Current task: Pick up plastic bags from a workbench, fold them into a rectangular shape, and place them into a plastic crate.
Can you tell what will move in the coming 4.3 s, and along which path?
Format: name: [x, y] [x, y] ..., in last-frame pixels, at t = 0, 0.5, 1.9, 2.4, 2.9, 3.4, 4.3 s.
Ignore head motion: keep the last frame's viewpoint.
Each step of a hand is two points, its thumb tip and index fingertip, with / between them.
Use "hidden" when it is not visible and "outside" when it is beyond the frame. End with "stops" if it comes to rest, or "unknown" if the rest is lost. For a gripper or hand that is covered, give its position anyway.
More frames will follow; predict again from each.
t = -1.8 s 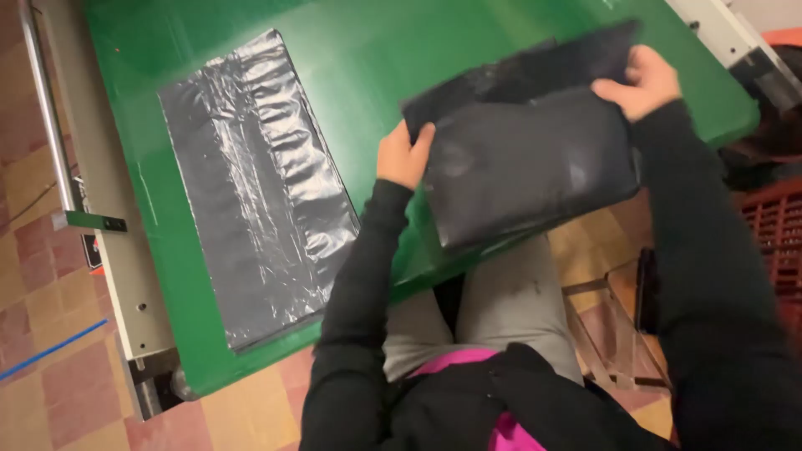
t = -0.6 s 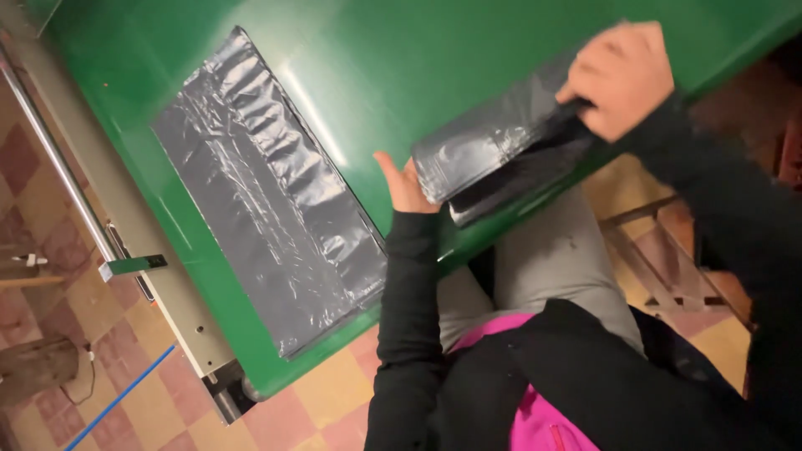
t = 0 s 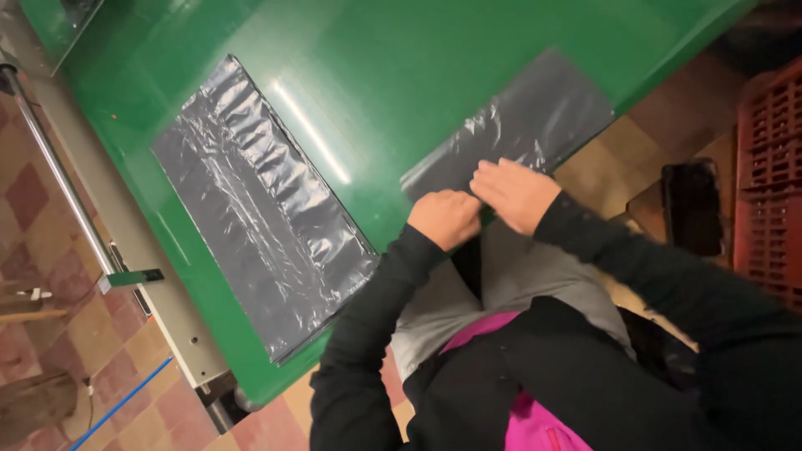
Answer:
dark gray plastic bag: [514, 132] [558, 156] [465, 183] stops
dark gray plastic bag: [263, 210] [263, 210] [281, 242] [321, 214] [332, 205] [312, 231] [336, 256]
left hand: [474, 218]/[465, 213] [517, 148]/[501, 154] [305, 399]/[296, 390] [180, 252]/[179, 252] [191, 221]/[180, 226] [172, 282]/[223, 249] [270, 315]/[275, 307]
right hand: [495, 204]/[475, 183] [581, 181]/[576, 163] [372, 315]/[350, 312] [275, 183]/[265, 156] [281, 161]/[268, 131] [283, 228]/[269, 229] [335, 337]/[303, 338]

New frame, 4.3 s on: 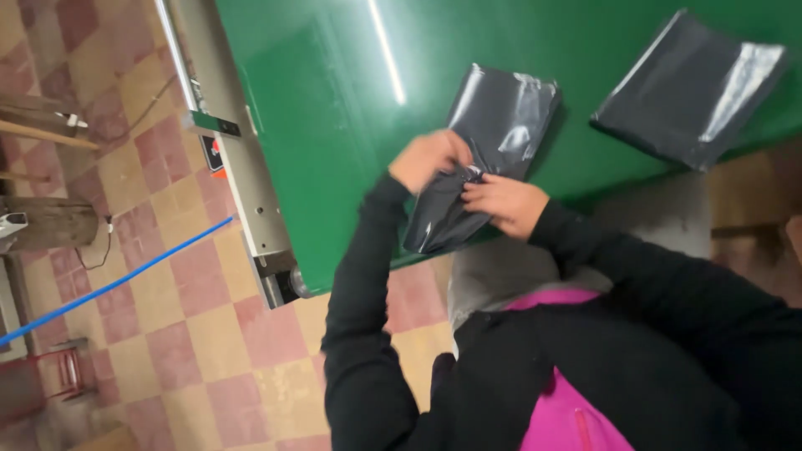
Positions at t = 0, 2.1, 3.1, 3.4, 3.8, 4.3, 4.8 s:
dark gray plastic bag: [689, 90] outside hidden hidden hidden hidden hidden
dark gray plastic bag: [491, 144] outside hidden hidden hidden hidden hidden
dark gray plastic bag: hidden hidden hidden hidden outside [754, 55] [686, 16]
left hand: [459, 164]/[459, 160] outside [779, 243]/[780, 245] [744, 255]/[748, 220] [708, 227]/[725, 153] [688, 203]/[703, 192] outside
right hand: [495, 218]/[467, 206] outside unknown

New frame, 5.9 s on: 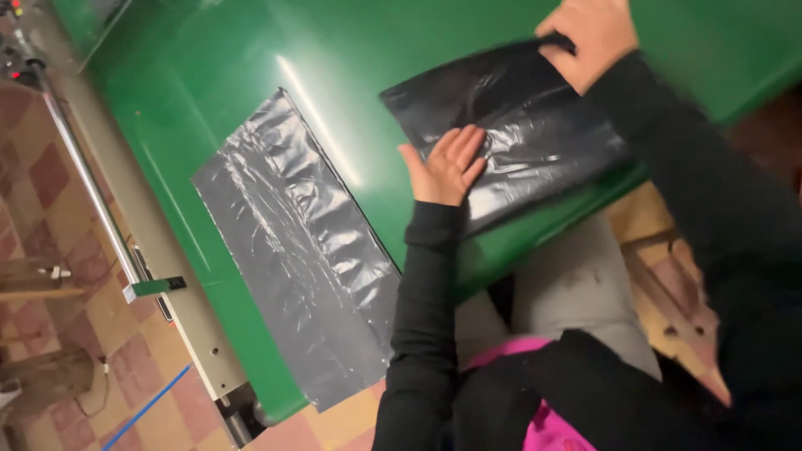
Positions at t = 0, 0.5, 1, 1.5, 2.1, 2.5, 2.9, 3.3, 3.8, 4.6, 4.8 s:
dark gray plastic bag: [514, 132] [539, 159] [563, 176] [576, 179] [506, 194] stops
dark gray plastic bag: [303, 248] [303, 248] [303, 248] [303, 248] [288, 244] [276, 256] [330, 211] [347, 197] [331, 212] [320, 265] [345, 273]
left hand: [401, 142]/[459, 126] [489, 219]/[457, 187] [532, 216]/[534, 216] [531, 162]/[509, 169] [403, 363]/[374, 331] [276, 412]/[261, 394] [207, 240]/[201, 238] [227, 204]/[221, 209] [242, 242]/[269, 215] [280, 350]/[276, 344] [312, 362]/[309, 359]
right hand: [550, 55]/[552, 45] [626, 152]/[615, 152] [546, 243]/[524, 230] [593, 202]/[611, 195] [433, 326]/[411, 306] [376, 346]/[356, 346] [321, 162]/[332, 153] [320, 137]/[316, 122] [293, 168]/[288, 160] [317, 342]/[299, 327] [337, 360]/[317, 355]

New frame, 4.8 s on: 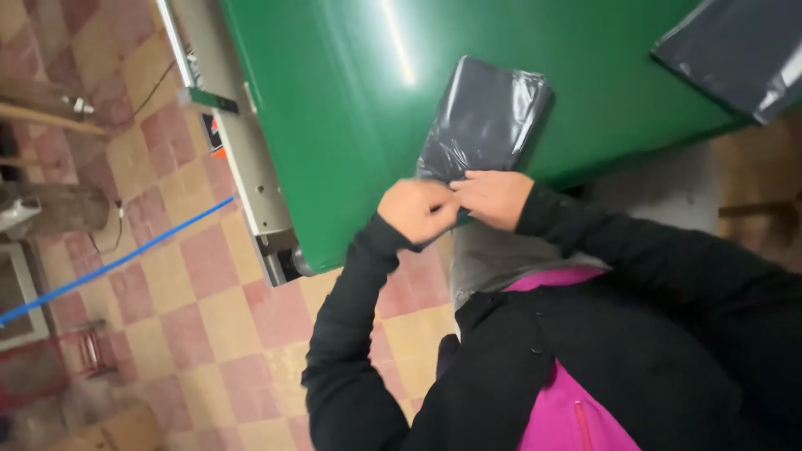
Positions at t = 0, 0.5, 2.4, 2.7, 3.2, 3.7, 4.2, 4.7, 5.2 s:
dark gray plastic bag: [737, 53] [737, 53] hidden outside hidden hidden hidden hidden hidden
dark gray plastic bag: [479, 132] [496, 116] hidden outside hidden hidden hidden hidden hidden
dark gray plastic bag: hidden hidden hidden hidden hidden hidden outside outside [715, 15]
left hand: [447, 202]/[439, 201] [461, 121]/[441, 139] outside outside [731, 158]/[730, 152] [736, 180]/[745, 125] [726, 163]/[752, 87] [742, 169]/[795, 140] outside
right hand: [473, 208]/[454, 197] [523, 141]/[519, 137] unknown

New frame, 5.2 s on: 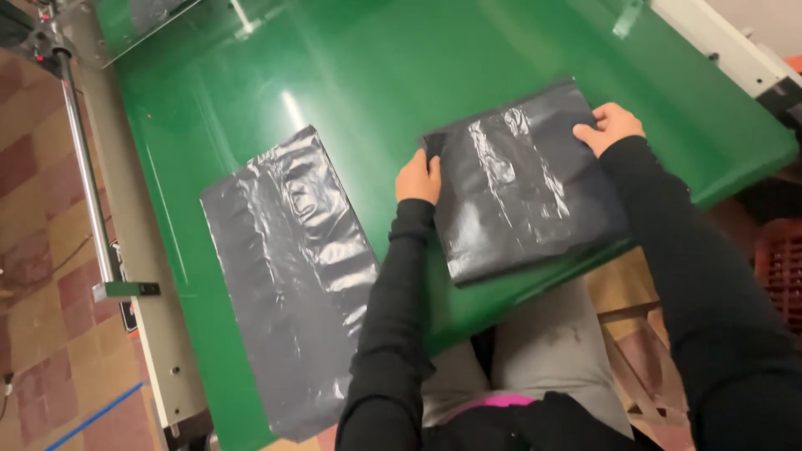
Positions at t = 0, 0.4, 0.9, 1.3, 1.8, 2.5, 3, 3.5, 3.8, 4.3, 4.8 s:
dark gray plastic bag: [524, 182] [534, 190] [504, 182] [530, 191] [561, 208] [560, 221] [567, 231] [542, 235] stops
dark gray plastic bag: [294, 278] [294, 278] [294, 278] [294, 278] [294, 278] [294, 278] [294, 278] [317, 316] [313, 298] [338, 289] [360, 234]
left hand: [436, 156]/[425, 161] [443, 159]/[423, 149] [419, 182]/[458, 178] [425, 204]/[435, 195] [504, 268]/[498, 267] [522, 215]/[504, 217] [521, 222]/[498, 217] [391, 416]/[365, 384] [313, 411]/[307, 398] [234, 357]/[231, 353] [255, 216]/[247, 216]
right hand: [577, 130]/[595, 115] [557, 119]/[575, 79] [530, 113]/[537, 106] [621, 201]/[609, 200] [540, 279]/[530, 252] [577, 254]/[585, 244] [518, 250]/[516, 221] [475, 346]/[462, 292] [401, 372]/[373, 373] [420, 283]/[416, 266] [354, 168]/[354, 148]

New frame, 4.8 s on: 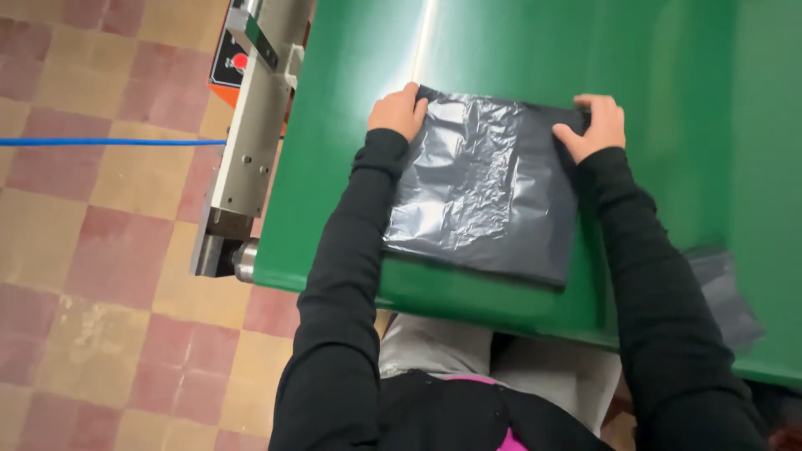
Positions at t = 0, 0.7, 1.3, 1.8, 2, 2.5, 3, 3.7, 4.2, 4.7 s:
dark gray plastic bag: [727, 298] [727, 298] [727, 298] [727, 298] [727, 298] [727, 298] [717, 288] outside outside hidden
dark gray plastic bag: [486, 185] [479, 221] [469, 253] [483, 247] [489, 239] [572, 274] [724, 282] outside outside hidden
left hand: [425, 98]/[414, 91] [381, 142]/[434, 164] [388, 287]/[390, 280] [443, 217]/[449, 253] [465, 231]/[448, 228] [581, 282]/[570, 265] [733, 253]/[718, 230] outside [592, 318]/[596, 310] [631, 356]/[658, 328]
right hand: [560, 127]/[578, 108] [545, 242]/[546, 240] [492, 321]/[485, 297] [484, 302]/[485, 303] [509, 275]/[506, 276] [597, 304]/[639, 288] [752, 302]/outside unknown

